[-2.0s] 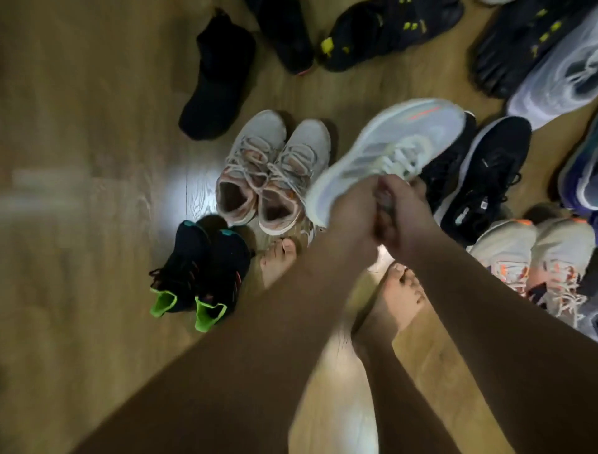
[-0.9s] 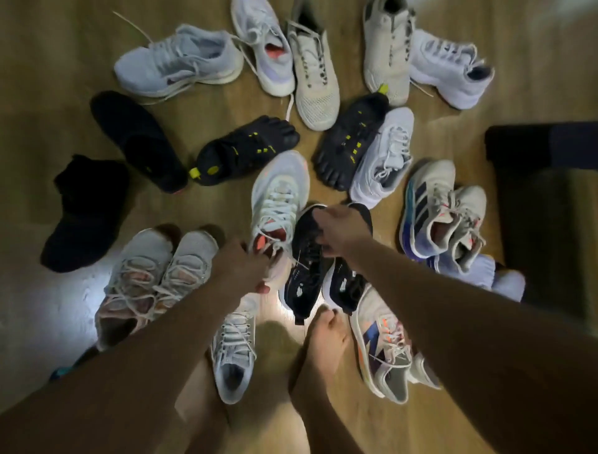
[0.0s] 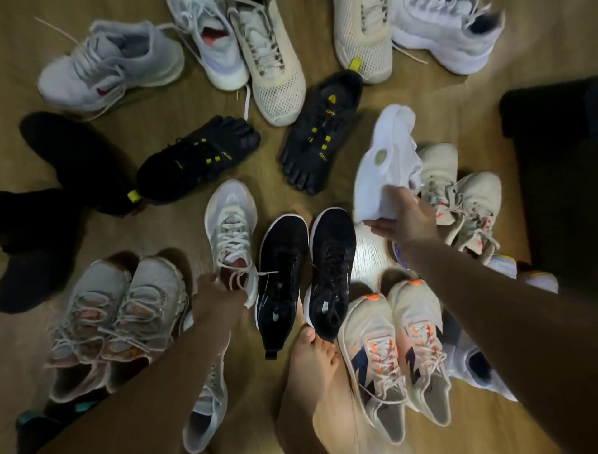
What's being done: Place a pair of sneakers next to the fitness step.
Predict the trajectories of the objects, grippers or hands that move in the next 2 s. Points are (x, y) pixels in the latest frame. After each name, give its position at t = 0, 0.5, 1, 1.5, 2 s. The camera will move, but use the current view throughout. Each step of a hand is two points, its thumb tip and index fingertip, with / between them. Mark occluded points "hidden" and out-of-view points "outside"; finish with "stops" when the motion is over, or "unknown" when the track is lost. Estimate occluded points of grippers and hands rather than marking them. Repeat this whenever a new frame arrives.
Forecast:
all-white sneaker: (388, 168) (283, 162) outside (61, 317) (170, 304)
left hand: (240, 294)/(218, 276) (190, 282)/(186, 269) (65, 443)/(82, 421) (160, 338)/(150, 327) (214, 329)/(218, 332)
right hand: (383, 188)/(382, 193) (290, 206)/(305, 212) (112, 360)/(142, 332) (167, 374)/(168, 345) (228, 376)/(231, 346)

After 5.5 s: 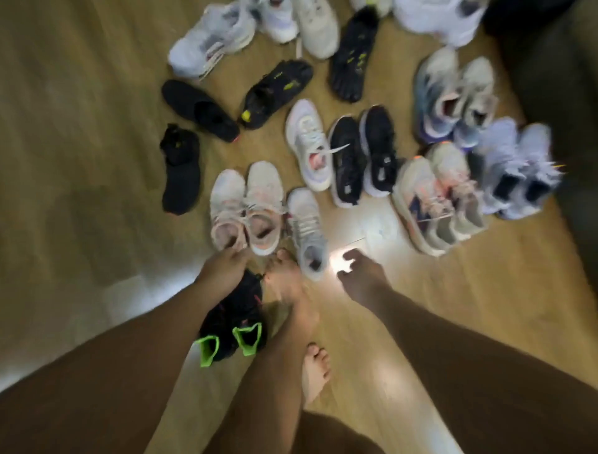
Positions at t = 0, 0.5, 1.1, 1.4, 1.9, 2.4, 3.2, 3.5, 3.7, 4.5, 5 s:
white sneaker with orange and lilac accents: (276, 19) (276, 19) (276, 19) (276, 19) (276, 19) (276, 19) (276, 19) (266, 16) outside (230, 21) (243, 71)
white sneaker with red swoosh: (211, 39) (211, 39) (211, 39) (211, 39) (211, 39) (211, 39) (211, 39) (212, 38) (215, 32) (165, 93) (182, 146)
left hand: (255, 253)/(253, 260) (273, 249)/(271, 247) (16, 220)/(24, 184) outside (91, 17)/outside outside outside (251, 7)/(272, 14) outside (236, 26)/(242, 26) (233, 69)/(246, 71)
right hand: (343, 275)/(345, 262) (350, 288)/(363, 251) (141, 230)/(177, 202) (17, 143)/(62, 119) (138, 53)/(177, 44) outside (195, 13)/(224, 26) (207, 27)/(219, 40) (210, 29)/(214, 30) (159, 94)/(159, 102) (172, 146)/(161, 146)

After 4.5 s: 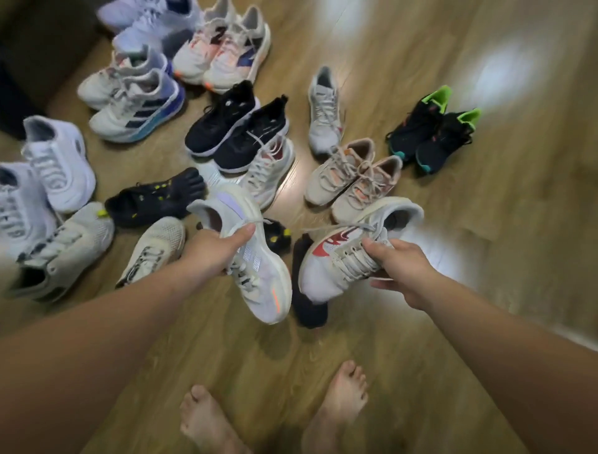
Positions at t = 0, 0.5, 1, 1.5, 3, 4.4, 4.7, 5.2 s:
white sneaker with orange and lilac accents: (266, 173) (266, 173) (266, 173) (266, 173) (302, 189) (302, 195) stops
white sneaker with orange and lilac accents: (248, 253) (276, 220) (273, 187) (310, 213) (277, 164) (271, 181) stops
white sneaker with red swoosh: (353, 248) (382, 196) (325, 66) (283, 61) (283, 61) hidden hidden hidden
black slip-on shoe: (308, 290) (308, 290) (308, 290) (308, 290) (308, 290) (345, 242) (333, 285) (302, 296)
black and yellow toe shoe: (276, 236) (276, 236) (276, 236) (276, 236) (276, 236) (240, 251) (249, 274) (229, 278)
left hand: (258, 223)/(244, 240) (284, 221)/(273, 218) (281, 186)/(269, 187) (319, 209)/(306, 213) (253, 173)/(241, 167) (228, 260)/(217, 260) (237, 286)/(226, 284) (255, 303)/(256, 282)
right hand: (365, 236)/(366, 243) (392, 195)/(400, 203) (327, 53)/(333, 66) (318, 87)/(319, 78) (313, 192)/(313, 184) (392, 251)/(380, 245) (383, 284)/(370, 279) (338, 287)/(351, 269)

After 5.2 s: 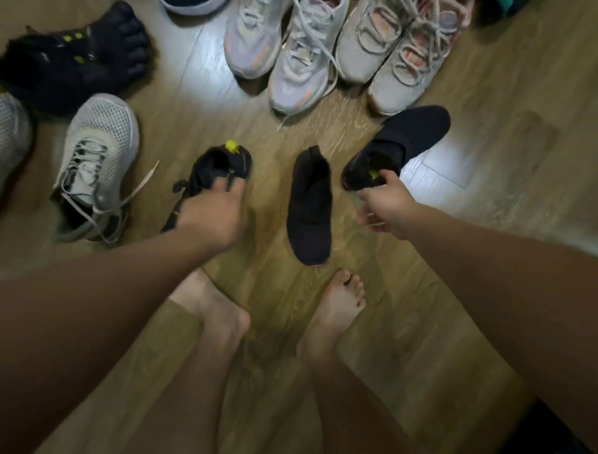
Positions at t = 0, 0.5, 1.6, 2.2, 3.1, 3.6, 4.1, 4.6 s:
black slip-on shoe: (396, 147) (410, 199) (387, 215) stops
black slip-on shoe: (309, 206) (312, 205) (319, 211) (342, 217) stops
black and yellow toe shoe: (207, 183) (207, 194) (207, 194) (247, 187) (276, 190) stops
black and yellow toe shoe: (75, 61) (75, 61) (89, 55) (154, 124) (216, 167) stops
beige mesh sneaker: (95, 168) (95, 168) (95, 168) (95, 168) (95, 168) (95, 168) (108, 146) (131, 135)
beige mesh sneaker: (12, 136) (12, 136) (12, 136) (12, 136) (12, 136) (12, 136) outside (23, 122)
left hand: (247, 216)/(246, 188) (312, 213)/(325, 170) (68, 66)/(69, 63) (151, 125)/(150, 99) outside outside outside (119, 233)/(121, 232)
right hand: (359, 193)/(375, 169) (429, 214)/(442, 241) (281, 164)/(283, 157) (242, 184)/(257, 178) (37, 218)/(60, 210) (26, 159)/(47, 184) (90, 121)/(90, 146) (74, 116)/(104, 126)

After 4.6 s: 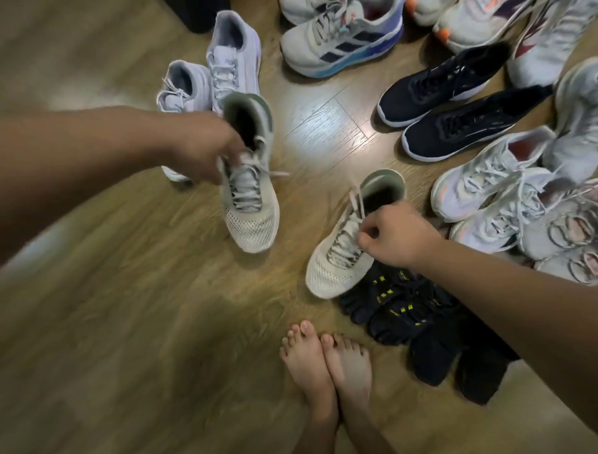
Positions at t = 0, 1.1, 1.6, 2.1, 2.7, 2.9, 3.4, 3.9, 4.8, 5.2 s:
all-white sneaker: (234, 58) (234, 58) (234, 58) (258, 107) (274, 135) stops
all-white sneaker: (183, 98) (183, 98) (183, 98) (200, 108) (223, 77) (225, 83) stops
beige mesh sneaker: (353, 236) (353, 253) stops
beige mesh sneaker: (248, 173) (306, 200) stops
left hand: (295, 297)/(287, 291) (148, 182)/(154, 136) (140, 132)/(152, 112) (193, 97)/(197, 94) (186, 53)/(206, 45) (157, 48)/(165, 36) (190, 141)/(206, 129) (163, 79)/(174, 66) (170, 59)/(199, 56) (209, 76)/(243, 75)
right hand: (356, 231)/(365, 241) (273, 192)/(286, 169) (210, 73)/(225, 54) (235, 80)/(247, 89) (212, 114)/(249, 115) (204, 132)/(238, 132) (198, 249)/(224, 248) (208, 213)/(228, 209) (191, 137)/(213, 132) (262, 108)/(284, 104)

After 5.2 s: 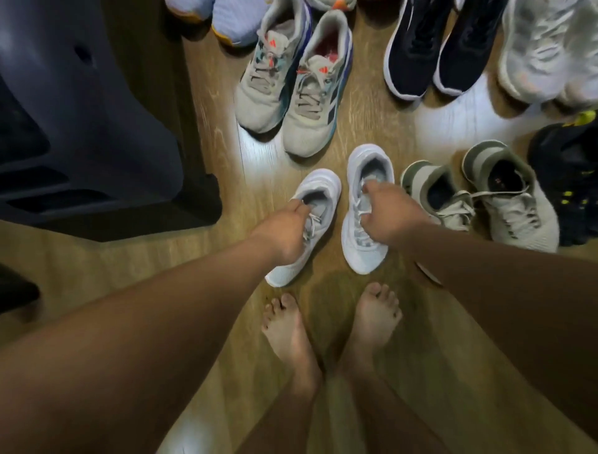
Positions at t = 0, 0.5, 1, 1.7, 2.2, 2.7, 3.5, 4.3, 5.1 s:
all-white sneaker: (366, 209) (360, 226) hidden hidden hidden hidden hidden outside outside
all-white sneaker: (305, 225) (290, 224) hidden hidden hidden hidden hidden hidden outside
left hand: (297, 239)/(307, 206) (298, 220)/(298, 207) unknown

